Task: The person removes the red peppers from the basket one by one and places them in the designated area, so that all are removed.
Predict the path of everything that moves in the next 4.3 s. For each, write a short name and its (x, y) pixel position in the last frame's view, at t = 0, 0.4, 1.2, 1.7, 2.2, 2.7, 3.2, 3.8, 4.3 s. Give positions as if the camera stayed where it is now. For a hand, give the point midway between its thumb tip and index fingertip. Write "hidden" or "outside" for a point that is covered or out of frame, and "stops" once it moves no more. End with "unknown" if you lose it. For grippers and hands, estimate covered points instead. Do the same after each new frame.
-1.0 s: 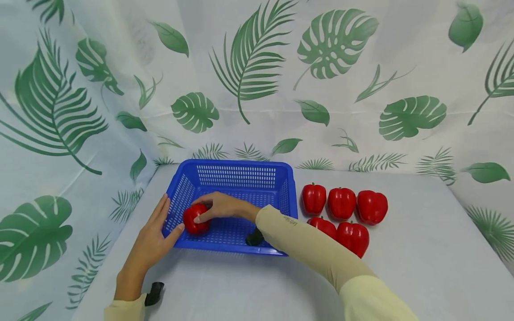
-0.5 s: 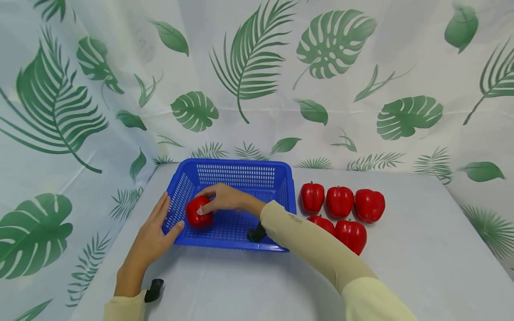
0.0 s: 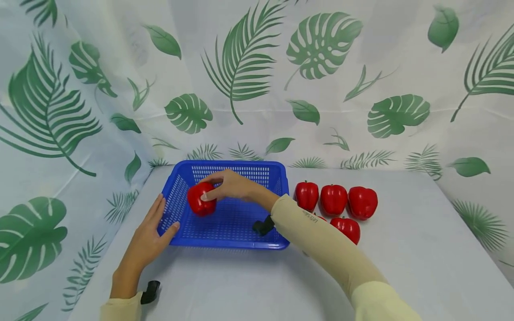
red bell pepper: (202, 199) (212, 195) (245, 186) (264, 186) (289, 187) (314, 193) (346, 203) (377, 220) (379, 234)
right hand: (209, 193) (220, 188) (254, 178) (273, 178) (301, 180) (328, 186) (361, 195) (391, 212) (393, 226)

